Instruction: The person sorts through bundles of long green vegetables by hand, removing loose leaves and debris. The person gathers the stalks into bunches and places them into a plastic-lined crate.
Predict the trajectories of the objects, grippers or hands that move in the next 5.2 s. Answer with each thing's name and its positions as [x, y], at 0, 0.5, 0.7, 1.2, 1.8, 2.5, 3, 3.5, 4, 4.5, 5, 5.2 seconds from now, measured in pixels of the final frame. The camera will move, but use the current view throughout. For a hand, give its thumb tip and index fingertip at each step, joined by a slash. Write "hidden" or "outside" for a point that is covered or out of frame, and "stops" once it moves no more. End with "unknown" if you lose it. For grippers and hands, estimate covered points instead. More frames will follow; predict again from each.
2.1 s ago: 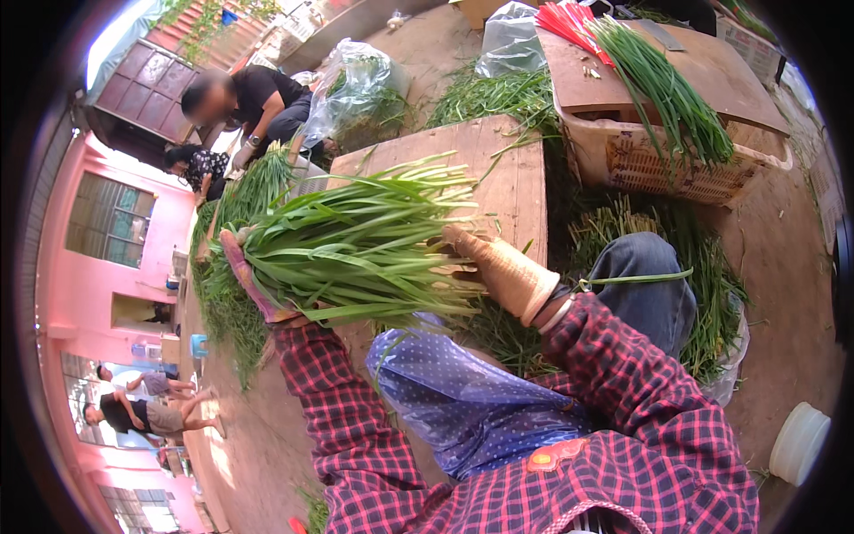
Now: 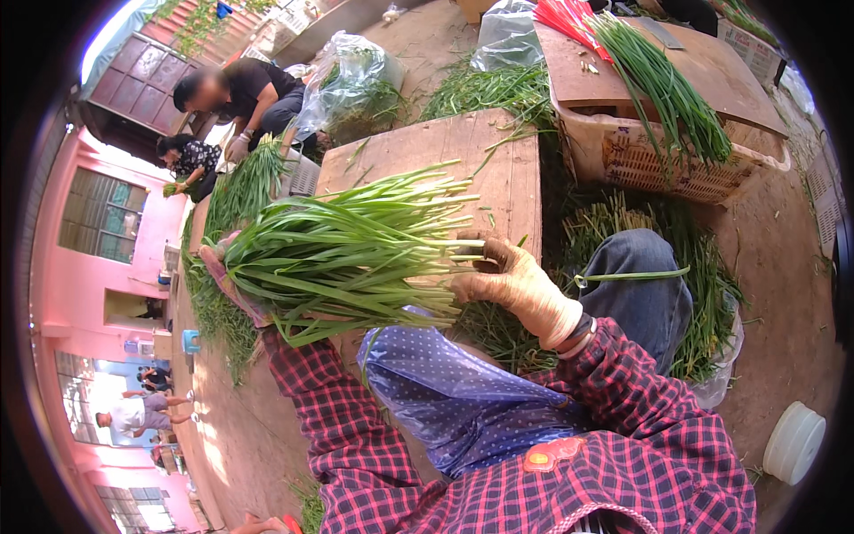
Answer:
bunch of long green chives: [340, 256] [345, 256] [353, 258] [349, 264] [349, 268] [316, 273] [313, 259] [310, 241] [377, 186] [310, 206] [325, 191] [321, 195]
left hand: [206, 254]/[235, 243] [212, 258]/[239, 234] [221, 245]/[248, 235] [219, 256]/[249, 245] [203, 258]/[239, 242] [186, 296]/[191, 261] [183, 270]/[201, 246] [187, 258]/[207, 231] [199, 183]/[228, 155] [172, 175]/[199, 152] [193, 148]/[222, 144] [207, 138]/[234, 142]
right hand: [460, 285]/[453, 257] [456, 273]/[461, 255] [464, 276]/[474, 262] [513, 291]/[518, 273] [470, 253]/[458, 234] [502, 310]/[501, 290] [479, 290]/[484, 281] [483, 240]/[476, 225] [448, 268]/[433, 292] [482, 292]/[475, 303] [402, 272]/[392, 285] [434, 275]/[426, 281]

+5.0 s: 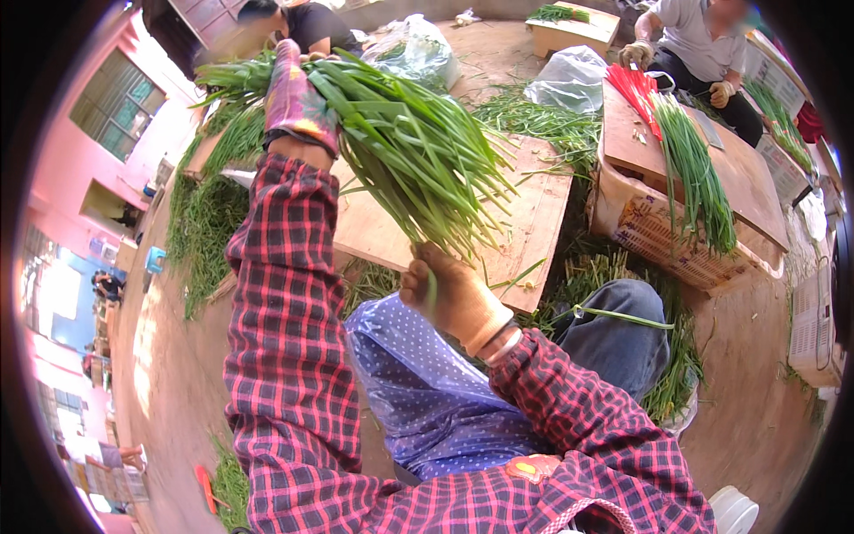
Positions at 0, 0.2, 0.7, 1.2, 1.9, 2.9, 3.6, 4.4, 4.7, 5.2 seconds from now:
bunch of long green chives: [387, 140] [382, 142] [375, 162] [380, 163] [381, 162] [372, 195] [359, 194] [348, 197] [339, 193] [351, 197]
left hand: [282, 41]/[314, 51] [304, 37]/[325, 55] [288, 75]/[314, 85] [278, 79]/[310, 79] [267, 88]/[300, 90] [269, 122]/[306, 126] [241, 151]/[276, 144] [223, 145]/[257, 140] [209, 149]/[250, 134] [202, 154]/[240, 140]
right hand: [429, 245]/[413, 255] [458, 258]/[445, 262] [493, 298]/[487, 304] [466, 295]/[480, 275] [487, 275]/[490, 253] [515, 310]/[519, 306] [514, 306]/[515, 295] [489, 308]/[488, 304] [505, 310]/[505, 300] [474, 274]/[459, 262]

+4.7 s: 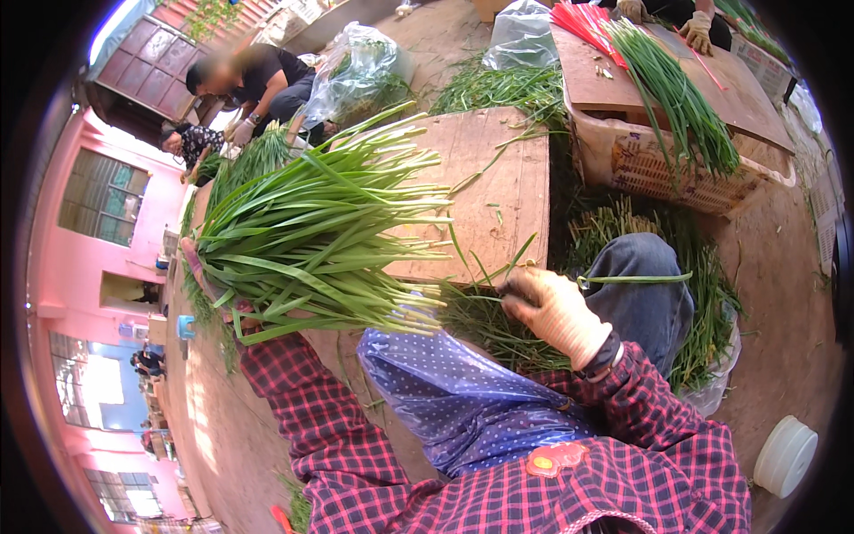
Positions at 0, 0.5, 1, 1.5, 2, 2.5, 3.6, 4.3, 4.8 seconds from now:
bunch of long green chives: [314, 238] [324, 240] [302, 262] [318, 258] [322, 269] [325, 288] [325, 333] [394, 378] [325, 271]
left hand: [183, 242]/[210, 219] [179, 251]/[202, 231] [164, 265]/[196, 247] [186, 250]/[219, 230] [190, 260]/[223, 271] [154, 280]/[197, 292] [154, 331]/[180, 338] [208, 277]/[239, 307] [192, 243]/[223, 260]
right hand: [505, 305]/[505, 292] [459, 283]/[443, 272] [541, 275]/[545, 263] [416, 252]/[416, 237] [535, 307]/[528, 303] [475, 254]/[463, 209] [447, 285]/[450, 273] [417, 295]/[393, 305] [489, 315]/[489, 330]

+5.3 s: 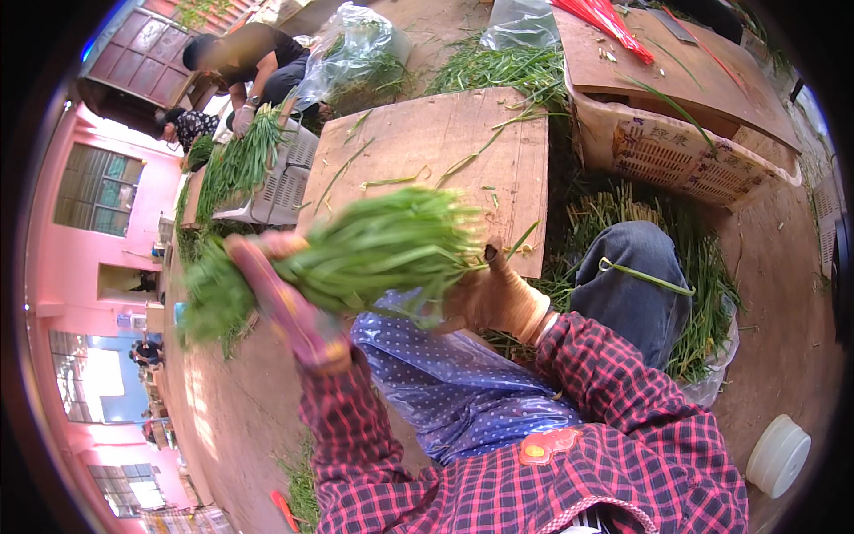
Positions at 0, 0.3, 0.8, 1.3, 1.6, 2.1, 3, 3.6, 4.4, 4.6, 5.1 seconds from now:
bunch of long green chives: [347, 260] [411, 363] [447, 382] [469, 361] [466, 361] [477, 369] [489, 364] [496, 363] [451, 365] [462, 364] [456, 367]
left hand: [237, 247]/[279, 251] [383, 432]/[376, 416] [386, 416]/[385, 383] [484, 338]/[429, 300] [487, 377]/[450, 318] [497, 400]/[500, 366] [505, 390]/[476, 356] [508, 394]/[478, 354] [466, 386]/[464, 358] [472, 392]/[477, 358] [471, 394]/[480, 367]
right hand: [502, 237]/[430, 263] [481, 265]/[441, 275] [465, 275]/[440, 283] [467, 279]/[449, 278] [462, 289]/[450, 266] [471, 262]/[466, 257] [466, 304]/[457, 280] [465, 276]/[459, 277] [476, 344]/[467, 314] [458, 309]/[456, 295] [490, 238]/[484, 245]

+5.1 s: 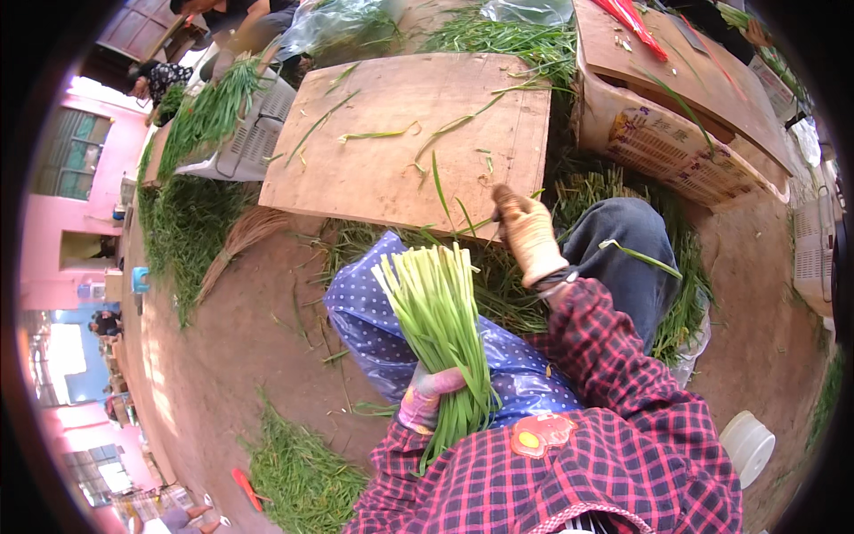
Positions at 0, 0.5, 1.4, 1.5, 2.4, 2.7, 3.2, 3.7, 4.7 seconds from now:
bunch of long green chives: [443, 340] [489, 337] [490, 349] [490, 350] [509, 351] [509, 353] [507, 349] [507, 350] [501, 353]
left hand: [462, 371]/[468, 341] [490, 374]/[503, 343] [507, 310]/[497, 292] [508, 311]/[500, 292] [525, 273]/[540, 265] [520, 276]/[536, 284] [518, 277]/[537, 283] [510, 276]/[529, 284] [507, 285]/[528, 281]
right hand: [486, 202]/[476, 210] [473, 258]/[457, 261] [492, 255]/[472, 251] [493, 256]/[475, 252] [518, 242]/[513, 242] [516, 246]/[505, 228] [517, 246]/[506, 225] [515, 248]/[503, 233] [504, 247]/[499, 231]

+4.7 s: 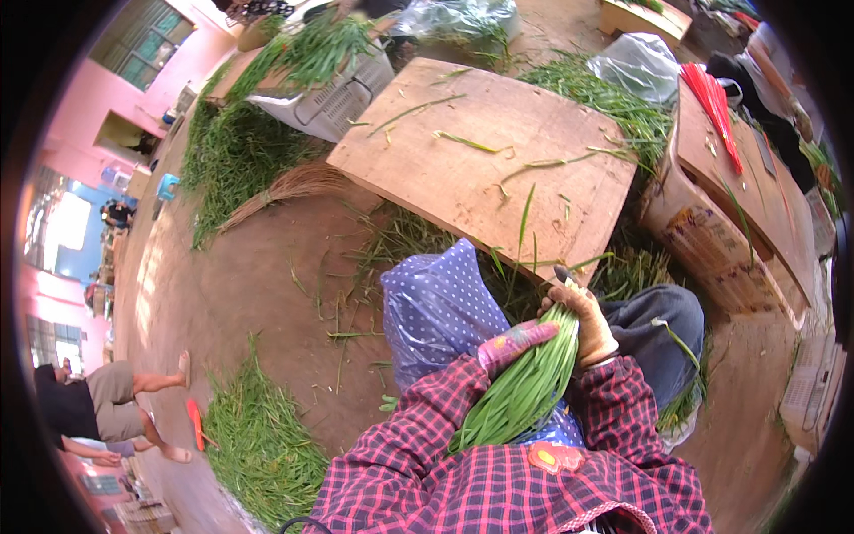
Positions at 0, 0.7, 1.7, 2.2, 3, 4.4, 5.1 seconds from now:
bunch of long green chives: [526, 384] [621, 183] [585, 285] [584, 290] [582, 293] [581, 278] [576, 281]
left hand: [554, 325]/[568, 328] [538, 350]/[548, 354] [534, 364]/[545, 361] [533, 363]/[545, 361] [536, 364]/[547, 360] [536, 364]/[545, 366] [534, 365]/[544, 368]
right hand: [564, 291]/[561, 275] [710, 176]/[716, 176] [628, 224]/[634, 201] [622, 224]/[627, 199] [615, 227]/[615, 203] [651, 220]/[655, 199] [641, 218]/[647, 198]

